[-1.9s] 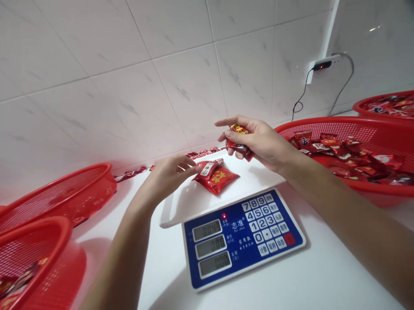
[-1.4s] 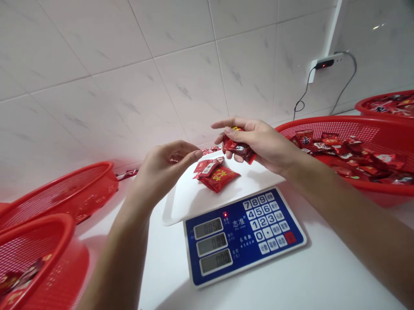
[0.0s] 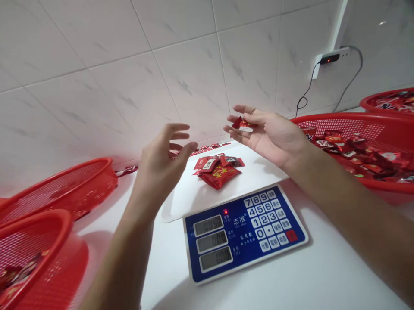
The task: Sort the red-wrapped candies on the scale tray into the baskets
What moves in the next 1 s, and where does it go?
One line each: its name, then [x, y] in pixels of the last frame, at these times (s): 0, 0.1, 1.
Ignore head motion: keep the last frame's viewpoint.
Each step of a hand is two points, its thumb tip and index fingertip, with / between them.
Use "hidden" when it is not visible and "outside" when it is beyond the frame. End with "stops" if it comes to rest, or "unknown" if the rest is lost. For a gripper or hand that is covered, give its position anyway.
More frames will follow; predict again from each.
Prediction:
small red and gold candy: [241, 123] [241, 123] [273, 91]
left hand: [198, 143]/[192, 131] [196, 140]/[191, 130] [226, 156]/[218, 131]
right hand: [243, 121]/[239, 109] [243, 121]/[239, 109] [283, 85]/[274, 70]

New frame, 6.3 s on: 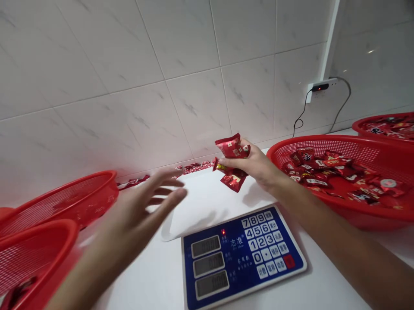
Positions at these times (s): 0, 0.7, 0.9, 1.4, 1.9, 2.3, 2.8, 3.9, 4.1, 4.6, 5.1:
small red candy with yellow label: [220, 165] [216, 191] stops
red packet with white characters: [230, 146] [238, 139] [225, 150] [208, 173] [202, 165] [199, 179] [199, 176] [207, 177] [210, 179] [209, 176] [201, 186]
red packet with floral emblems: [245, 151] [254, 141] [243, 150] [228, 170] [236, 160] [235, 168] [232, 169] [239, 162] [239, 163] [238, 161] [241, 152]
dark red packet with gold print: [234, 179] [247, 173] [244, 184] [245, 206] [246, 197] [254, 201] [251, 198] [262, 191] [258, 191] [256, 188] [251, 182]
left hand: [180, 195]/[179, 179] [212, 184]/[207, 186] [203, 166]/[203, 162] [216, 182]/[207, 186] [204, 174]/[207, 183] [198, 172]/[192, 186] [192, 165]/[199, 189] [204, 172]/[201, 182] [206, 174]/[205, 182] [204, 178]/[202, 182] [196, 179]/[193, 178]
right hand: [217, 160]/[228, 148] [227, 158]/[238, 143] [217, 169]/[225, 151] [206, 197]/[210, 176] [205, 186]/[211, 174] [213, 186]/[214, 183] [216, 184]/[213, 183] [224, 180]/[222, 176] [223, 177]/[229, 177] [227, 171]/[227, 172] [219, 162]/[225, 159]

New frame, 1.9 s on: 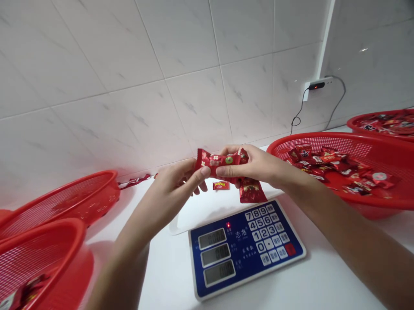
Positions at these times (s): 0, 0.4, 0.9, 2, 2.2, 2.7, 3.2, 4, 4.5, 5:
red packet with white characters: [213, 162] [209, 175] [208, 173] [215, 173] [217, 175] [216, 173] [209, 182] stops
red packet with floral emblems: [241, 157] [240, 165] [236, 166] [243, 160] [242, 160] [241, 158] [244, 150] [236, 163] [243, 157] [246, 160]
dark red packet with gold print: [252, 190] [259, 195] [255, 193] [265, 186] [261, 186] [259, 183] [255, 178] [244, 203] [250, 195] [258, 190]
left hand: [212, 171]/[213, 179] [205, 169]/[199, 183] [200, 162]/[205, 186] [210, 169]/[207, 179] [212, 171]/[210, 179] [209, 175]/[207, 179] [201, 177]/[196, 176] [232, 179]/[225, 192] [210, 165]/[214, 177] [204, 158]/[212, 178]
right hand: [214, 182]/[218, 170] [220, 182]/[219, 179] [221, 180]/[219, 180] [230, 177]/[227, 173] [227, 174]/[233, 174] [230, 168]/[231, 169] [224, 160]/[229, 156] [206, 160]/[214, 170] [215, 152]/[218, 170] [219, 177]/[220, 179]

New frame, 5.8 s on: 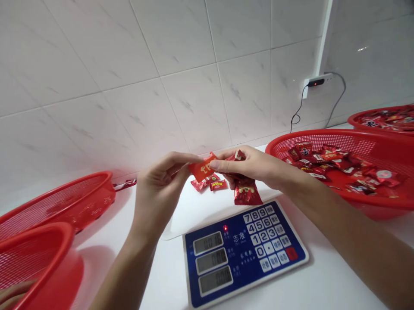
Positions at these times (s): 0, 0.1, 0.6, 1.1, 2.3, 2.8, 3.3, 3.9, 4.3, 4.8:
orange-red candy packet: [203, 168] [206, 169] [208, 181] [206, 183] [200, 196] stops
red packet with floral emblems: [237, 157] [238, 158] [232, 168] [236, 155] [211, 170] [208, 172] [208, 176] [211, 178] [199, 175] [213, 179]
dark red packet with gold print: [246, 191] [248, 191] [249, 196] [251, 185] [250, 197] [249, 186] [252, 194] [255, 197] [258, 186] [254, 191]
left hand: [197, 162]/[200, 157] [193, 154]/[194, 149] [210, 175]/[203, 192] [203, 178]/[194, 195] [214, 179]/[217, 174] [200, 168]/[204, 180] [207, 169]/[209, 185] [208, 183]/[209, 188] [202, 177]/[198, 159] [202, 174]/[194, 194]
right hand: [207, 170]/[216, 177] [208, 173]/[213, 177] [208, 184]/[217, 187] [222, 166]/[222, 163] [205, 171]/[214, 171] [213, 156]/[212, 168] [215, 186]/[210, 179] [218, 184]/[208, 180] [232, 184]/[211, 155] [220, 177]/[227, 187]

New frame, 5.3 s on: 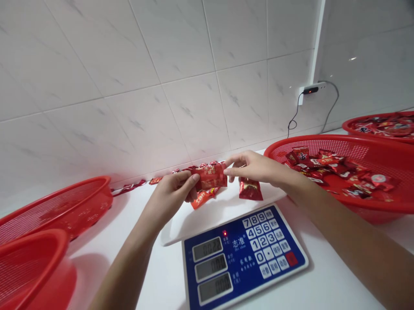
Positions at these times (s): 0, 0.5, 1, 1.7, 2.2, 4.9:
dark red packet with gold print: [250, 189] [227, 189] [216, 185] [214, 172] [213, 181] [227, 192]
left hand: [202, 174]/[195, 194] [225, 188]/[224, 191] [211, 187]/[213, 194] [200, 173]/[205, 175] [209, 177]/[205, 192] [212, 182]/[212, 186]
right hand: [223, 173]/[220, 175] [218, 171]/[209, 162] [219, 188]/[219, 192] [215, 163]/[212, 174] [221, 178]/[216, 164] unknown

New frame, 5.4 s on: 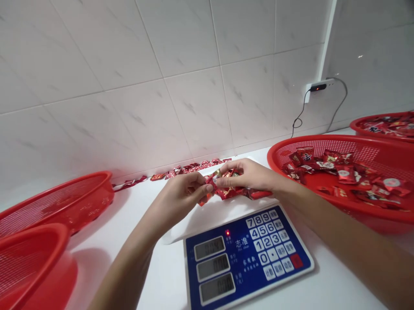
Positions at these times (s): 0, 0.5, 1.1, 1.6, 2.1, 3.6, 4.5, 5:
pink and green candy: [214, 179] [220, 177] [219, 174] [224, 177] hidden hidden hidden hidden
handful of red candies: [255, 192] [260, 191] [260, 188] [261, 187] [263, 190] [241, 171] [250, 156] [251, 155]
left hand: [214, 183]/[206, 196] [214, 182]/[213, 191] [209, 180]/[212, 184] [220, 176]/[219, 176] [221, 177]/[218, 177] [235, 181]/[239, 198] [225, 172]/[220, 163] [241, 201]/[235, 171]
right hand: [215, 188]/[218, 182] [221, 181]/[223, 181] [227, 176]/[225, 173] [226, 169]/[219, 163] [221, 170]/[214, 166] [231, 143]/[224, 154] [240, 138]/[243, 149] [246, 140]/[250, 146]

